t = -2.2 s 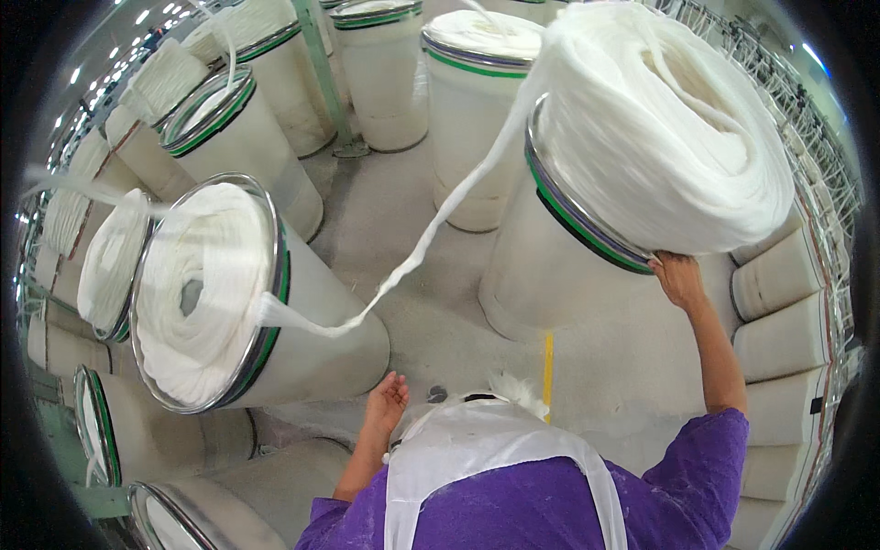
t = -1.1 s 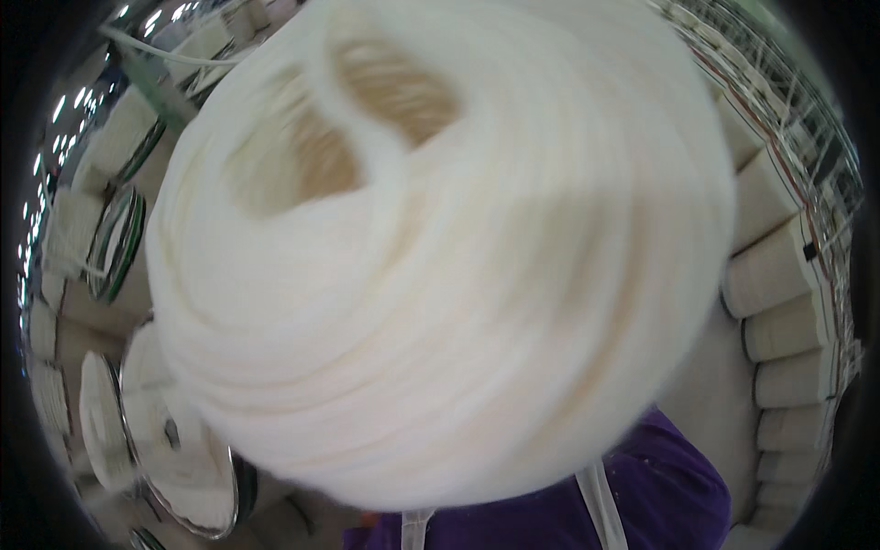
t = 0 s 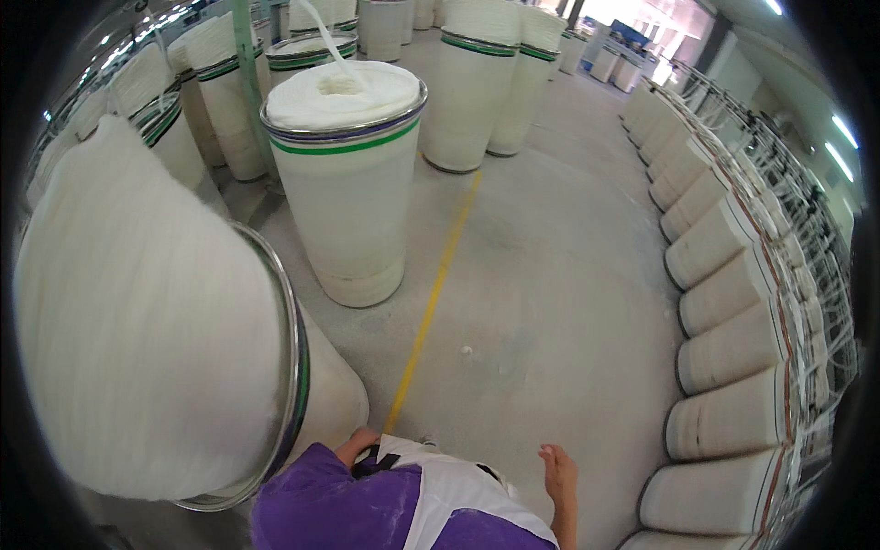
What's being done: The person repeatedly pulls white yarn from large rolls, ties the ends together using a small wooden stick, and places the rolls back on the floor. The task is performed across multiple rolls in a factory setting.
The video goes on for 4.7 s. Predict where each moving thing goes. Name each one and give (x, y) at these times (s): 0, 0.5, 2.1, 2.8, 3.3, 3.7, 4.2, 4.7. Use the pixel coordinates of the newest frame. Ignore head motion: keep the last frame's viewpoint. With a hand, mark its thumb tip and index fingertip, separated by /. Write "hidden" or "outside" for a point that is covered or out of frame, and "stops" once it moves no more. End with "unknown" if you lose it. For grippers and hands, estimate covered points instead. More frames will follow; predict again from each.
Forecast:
partly full yarn can with purple and green bands: (351, 186) (351, 186) (302, 99) (272, 111) (269, 103) (261, 100) (262, 102) (282, 52)
can heaped with white yarn: (467, 85) (467, 85) (460, 59) (459, 80) (451, 70) (436, 62) (411, 55) (405, 61)
left hand: (377, 440)/(374, 443) (374, 178)/(344, 178) (324, 98)/(314, 99) (281, 104)/(276, 109) (282, 99)/(276, 106) (276, 99)/(269, 105) (266, 103)/(259, 104) (320, 61)/(317, 50)
right hand: (547, 450)/(543, 449) (581, 291)/(584, 302) (444, 41)/(447, 45) (451, 42)/(456, 44) (461, 52)/(466, 53) (457, 57)/(461, 60) (431, 66)/(436, 68) (441, 78)/(448, 81)

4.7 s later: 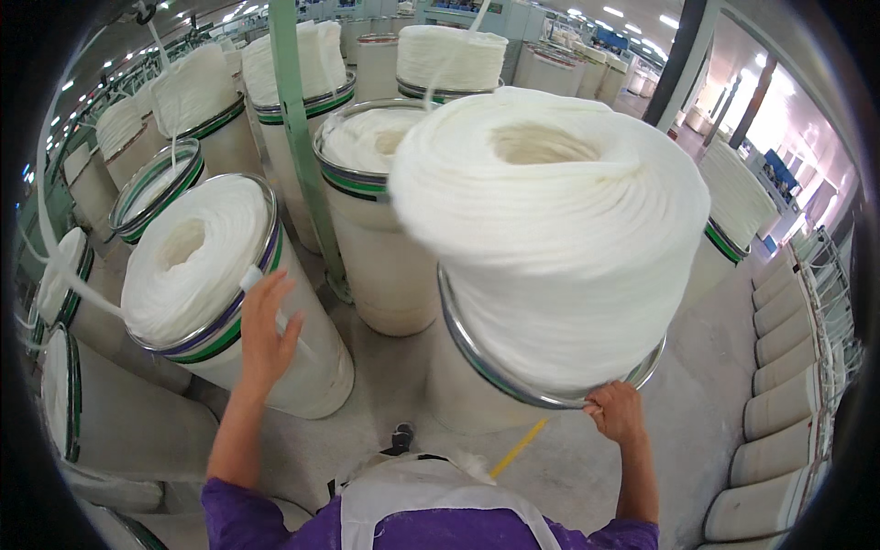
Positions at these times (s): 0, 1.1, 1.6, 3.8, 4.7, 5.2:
can heaped with white yarn: (543, 275) (523, 287) (490, 331) stops
small wooden stick: hidden hidden hidden hidden (322, 409) (367, 399)
white yarn strand: hidden (581, 65) (517, 458) (361, 417) (355, 456) (367, 450)
left hand: (298, 313)/(289, 280) (570, 34)/(572, 43) outside/(439, 531) (280, 409)/(289, 418) (292, 325)/(280, 307) (289, 367)/(290, 357)
right hand: (580, 407)/(592, 403) (553, 479)/(571, 468) (710, 444)/(675, 435) unknown

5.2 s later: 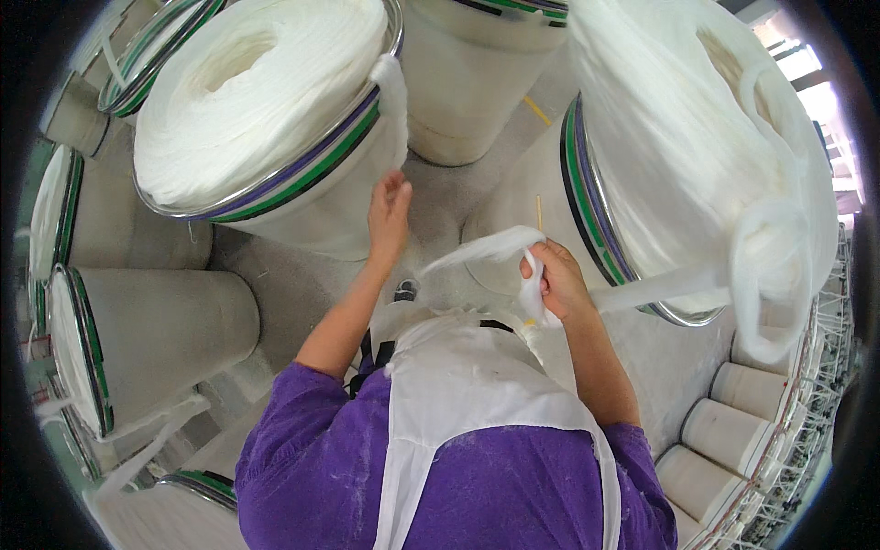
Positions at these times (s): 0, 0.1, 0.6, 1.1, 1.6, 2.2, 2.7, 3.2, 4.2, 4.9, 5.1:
small wooden stick: (539, 220) (537, 219) (534, 246) (527, 228) (533, 231) (511, 247) (565, 214) (479, 153) (497, 155) (485, 134) (494, 133)
white yarn strand: (536, 282) (535, 277) (526, 279) (511, 261) (510, 260) (485, 236) (472, 237) (475, 249) (486, 240) (465, 218) (456, 215)
left hand: (408, 185)/(400, 174) (406, 148)/(388, 134) (413, 207)/(427, 211) (460, 233)/(470, 238) (473, 254)/(482, 256) (440, 197)/(476, 195) (465, 215)/(469, 184) (501, 274)/(502, 248) (505, 265)/(521, 255) (487, 237)/(505, 227) (484, 236)/(501, 230)
right hand: (532, 243)/(520, 246) (529, 242)/(518, 246) (517, 260)/(514, 278) (497, 240)/(498, 234) (496, 249)/(504, 233) (494, 254)/(492, 270) (550, 206)/(513, 210) (457, 138)/(436, 156) (486, 195)/(481, 186) (466, 171)/(460, 160) (461, 168)/(451, 155)

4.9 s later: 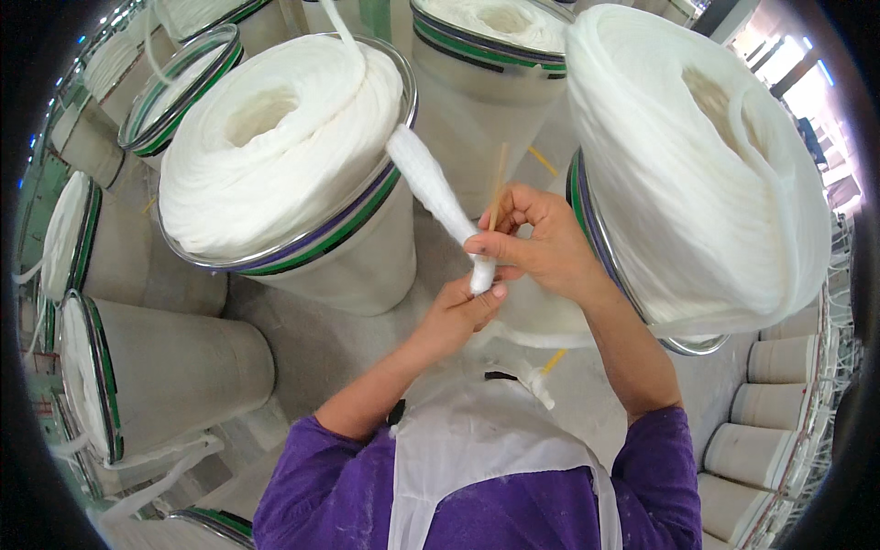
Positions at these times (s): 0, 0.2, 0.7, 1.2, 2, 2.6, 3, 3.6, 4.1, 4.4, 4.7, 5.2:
partly full yarn can with purple and green bands: (296, 176) (296, 176) (296, 176) (296, 176) (296, 176) (310, 180) (316, 162) (317, 148) (264, 195) stops
can heaped with white yarn: (660, 199) (660, 199) (660, 199) (660, 199) (660, 199) (659, 207) (668, 207) (637, 221) (598, 220) stops
small wooden stick: (496, 199) (504, 197) (474, 184) (484, 147) hidden hidden hidden (598, 410) (677, 464) (709, 417) (728, 382) (742, 353)
white yarn strand: (481, 275) (473, 272) (452, 255) (443, 252) (405, 274) (573, 325) (573, 325) (573, 325) hidden hidden hidden hidden
left hand: (502, 291)/(517, 281) (499, 290)/(513, 283) (480, 274)/(492, 271) (464, 274)/(476, 283) (415, 294)/(403, 274) (344, 186)/(328, 199) (315, 177)/(303, 194) (310, 183)/(303, 192) (397, 352)/(387, 335) (508, 414)/(499, 409) (599, 368)/(593, 366) (664, 303)/(659, 300)
right hand: (482, 234)/(476, 224) (477, 231)/(467, 219) (458, 218)/(452, 210) (489, 123)/(480, 131) (474, 272)/(455, 247) (693, 344)/(692, 344) (689, 350)/(695, 349) (594, 407)/(610, 402) (675, 455)/(681, 439) (696, 453)/(693, 445) (730, 398)/(723, 395) (739, 350)/(735, 349)

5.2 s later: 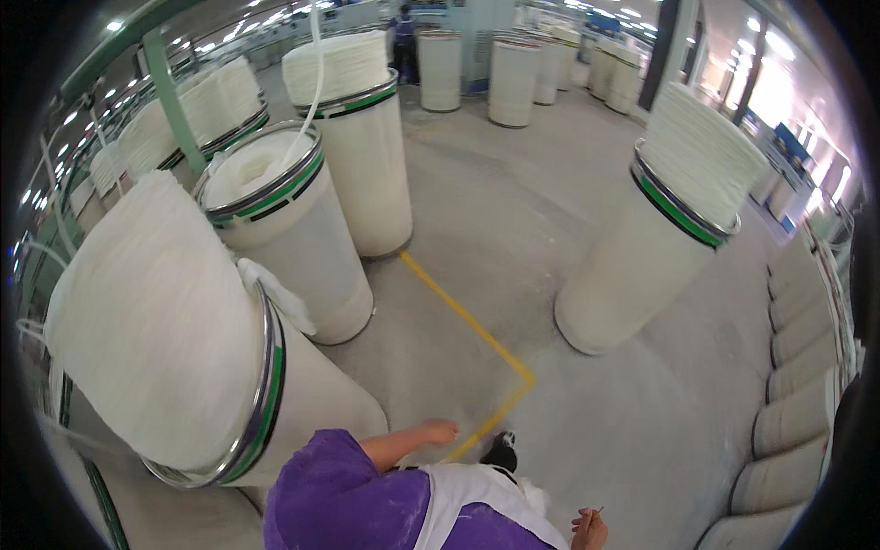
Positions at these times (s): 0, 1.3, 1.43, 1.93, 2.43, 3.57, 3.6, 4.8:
can heaped with white yarn: (360, 140) (359, 100) (357, 97) (349, 96) (374, 82) (403, 139) (402, 142) (425, 337)
small wooden stick: (594, 517) (505, 129) (478, 111) hidden hidden hidden hidden hidden
left hand: (451, 439)/(453, 435) (359, 111)/(351, 100) (356, 109)/(348, 100) (353, 116)/(344, 110) (413, 99)/(404, 97) (486, 152)/(479, 159) (486, 155)/(479, 163) (527, 205)/(538, 218)
right hand: (584, 513)/(582, 509) (497, 130)/(499, 138) (474, 112)/(477, 119) (415, 81)/(414, 88) (409, 73)/(407, 78) (457, 97)/(453, 94) (457, 98)/(453, 95) (328, 114)/(320, 120)

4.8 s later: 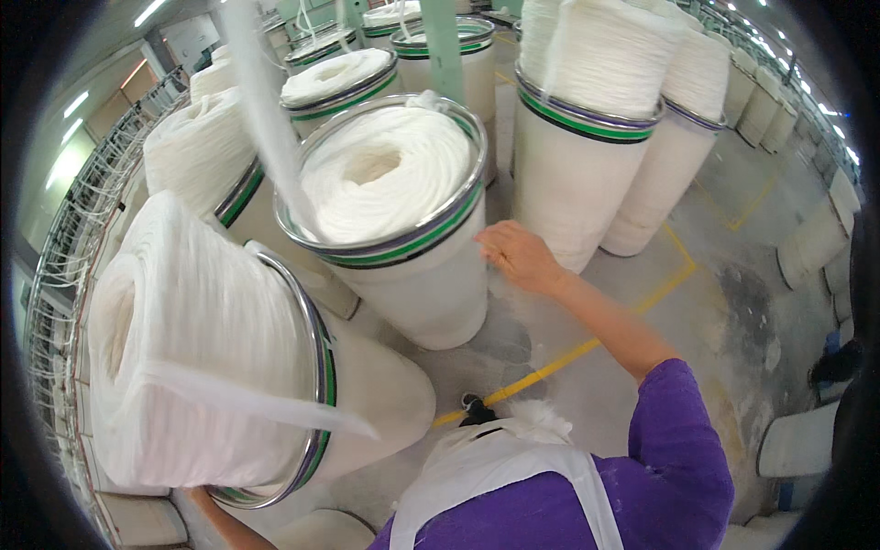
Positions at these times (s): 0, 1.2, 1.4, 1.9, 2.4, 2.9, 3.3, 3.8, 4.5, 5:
can heaped with white yarn: (254, 364) (237, 355) stops
partly full yarn can with green and black bands: (399, 220) (439, 205) (455, 205) (450, 229) (432, 215) (422, 219) (416, 223) (416, 223) (450, 196) (481, 196)
small wooden stick: hidden hidden hidden (591, 227) (631, 256) (487, 174) (461, 182) hidden hidden hidden
left hand: (174, 441)/(172, 442) (394, 298)/(353, 295) (345, 281)/(329, 274) (407, 331)/(364, 330) (368, 282)/(324, 279) (405, 270)/(370, 275) (397, 250)/(358, 267) (372, 291)/(335, 304) (362, 231)/(345, 230) (422, 224)/(414, 230)
right hand: (485, 252)/(480, 238) (532, 281)/(523, 271) (602, 211)/(596, 214) (578, 232)/(585, 223) (610, 235)/(603, 249) (492, 179)/(482, 171) (467, 184)/(468, 183) (480, 241)/(485, 241) (470, 242)/(473, 238) (526, 199)/(536, 200)

